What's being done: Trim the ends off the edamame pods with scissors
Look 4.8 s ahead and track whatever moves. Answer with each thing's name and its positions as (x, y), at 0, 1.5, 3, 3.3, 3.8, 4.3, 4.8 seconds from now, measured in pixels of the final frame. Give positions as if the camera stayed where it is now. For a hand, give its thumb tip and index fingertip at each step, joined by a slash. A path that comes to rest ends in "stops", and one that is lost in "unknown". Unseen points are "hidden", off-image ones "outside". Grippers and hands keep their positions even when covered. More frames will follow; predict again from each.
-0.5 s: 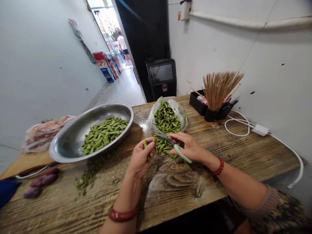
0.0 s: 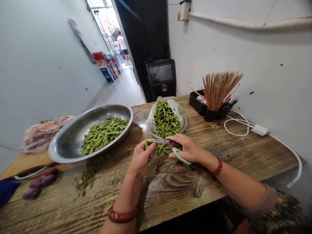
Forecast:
scissors with mint-green handles: (169, 144) (172, 142) (169, 144) (170, 143) (173, 137) stops
handful of green edamame pods: (148, 145) (144, 147) (145, 144) (146, 145) (131, 137) hidden hidden
left hand: (157, 144)/(158, 142) (153, 142)/(151, 137) (157, 143)/(156, 144) (156, 142)/(154, 144) (140, 127)/(139, 132) (144, 132)/(145, 131) (156, 147)/(159, 146)
right hand: (170, 157)/(166, 139) (170, 152)/(168, 139) (170, 156)/(167, 141) (170, 154)/(168, 139) (172, 147)/(171, 132) stops

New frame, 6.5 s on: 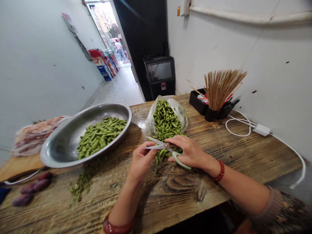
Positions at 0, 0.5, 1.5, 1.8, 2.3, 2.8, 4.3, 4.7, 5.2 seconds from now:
scissors with mint-green handles: (168, 147) (167, 147) (169, 144) (169, 144) (168, 145) (174, 140) (169, 144) stops
left hand: (159, 148)/(158, 146) (160, 149)/(159, 148) (152, 145)/(148, 143) (155, 146)/(151, 146) (152, 145)/(149, 144) (152, 144)/(153, 145) (156, 146)/(156, 145) (159, 148)/(161, 148) (158, 148)/(160, 147)
right hand: (169, 160)/(165, 141) (169, 161)/(165, 143) (169, 158)/(166, 140) (169, 159)/(166, 141) (170, 159)/(167, 144) (172, 151)/(170, 137) (170, 158)/(167, 139) stops

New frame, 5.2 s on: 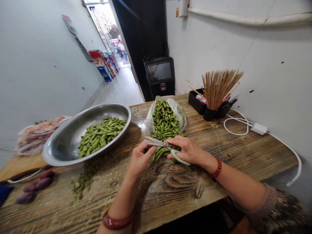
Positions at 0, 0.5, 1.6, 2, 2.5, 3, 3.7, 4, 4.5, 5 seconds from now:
handful of green edamame pods: (148, 148) (148, 144) (147, 146) (142, 152) (149, 151) (146, 148) (146, 142) (146, 145) (145, 148) (146, 150)
left hand: (157, 147)/(158, 146) (153, 144)/(150, 143) (156, 146)/(154, 145) (144, 140)/(144, 146) (154, 152)/(156, 151) (155, 148)/(152, 146) (149, 143)/(152, 141) (152, 146)/(150, 146) (155, 147)/(153, 144) (157, 149)/(157, 147)
right hand: (169, 158)/(165, 143) (169, 155)/(166, 138) (168, 158)/(165, 143) (169, 152)/(167, 138) (169, 153)/(166, 139) (169, 152)/(167, 138) (169, 153)/(166, 140) (169, 154)/(166, 140) (168, 159)/(164, 141) (168, 161)/(164, 143)

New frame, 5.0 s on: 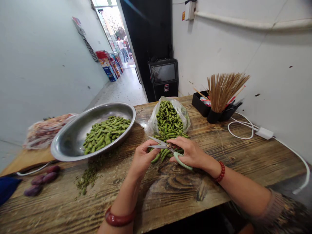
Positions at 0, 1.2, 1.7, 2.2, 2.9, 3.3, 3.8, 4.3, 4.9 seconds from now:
scissors with mint-green handles: (169, 146) (171, 143) (169, 145) (172, 142) (169, 145) (170, 146) (175, 141) stops
left hand: (161, 149)/(161, 147) (154, 143)/(151, 142) (156, 145)/(154, 144) (156, 144)/(153, 143) (156, 145)/(154, 144) (156, 144)/(154, 144) (148, 141)/(148, 142) (159, 155)/(157, 157) (158, 149)/(158, 148)
right hand: (171, 161)/(167, 143) (171, 157)/(168, 139) (171, 160)/(167, 142) (171, 154)/(169, 141) (171, 160)/(167, 143) (171, 160)/(168, 146) (173, 151)/(172, 138) stops

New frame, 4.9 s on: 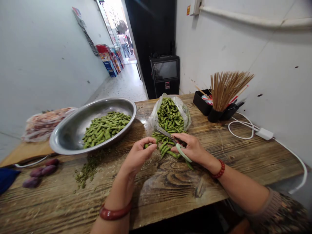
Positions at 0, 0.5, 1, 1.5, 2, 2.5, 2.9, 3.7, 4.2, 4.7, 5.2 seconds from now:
scissors with mint-green handles: (174, 139) (173, 140) (169, 144) (169, 144) (174, 138) (171, 140) (171, 141) (173, 139) (174, 139) (172, 140) (170, 142)
handful of green edamame pods: (148, 145) (152, 140) (150, 145) (150, 145) (147, 141) (149, 140) (149, 140) (156, 146) (152, 143) (148, 142) (150, 145)
left hand: (159, 145)/(158, 144) (157, 141)/(157, 142) (161, 144)/(158, 142) (162, 146)/(161, 144) (154, 139)/(153, 138) (155, 139)/(153, 139) (155, 139)/(153, 139) (163, 146)/(164, 145) (161, 145)/(159, 143) (159, 141)/(156, 140) (161, 144)/(161, 141)
right hand: (172, 150)/(171, 137) (171, 151)/(169, 138) (170, 156)/(168, 139) (171, 157)/(167, 141) (172, 150)/(171, 134) (171, 155)/(168, 136) (171, 155)/(169, 138) (172, 150)/(170, 136) (172, 149)/(171, 135) (172, 154)/(169, 135) (171, 157)/(168, 137)

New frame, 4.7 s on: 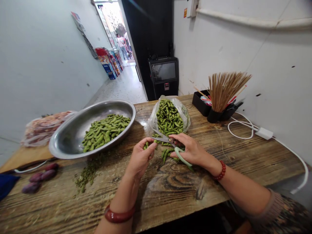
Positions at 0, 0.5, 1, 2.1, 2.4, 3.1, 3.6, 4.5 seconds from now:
left hand: (158, 144)/(155, 143) (161, 147)/(161, 143) (161, 147)/(162, 145) (157, 144)/(156, 141) stops

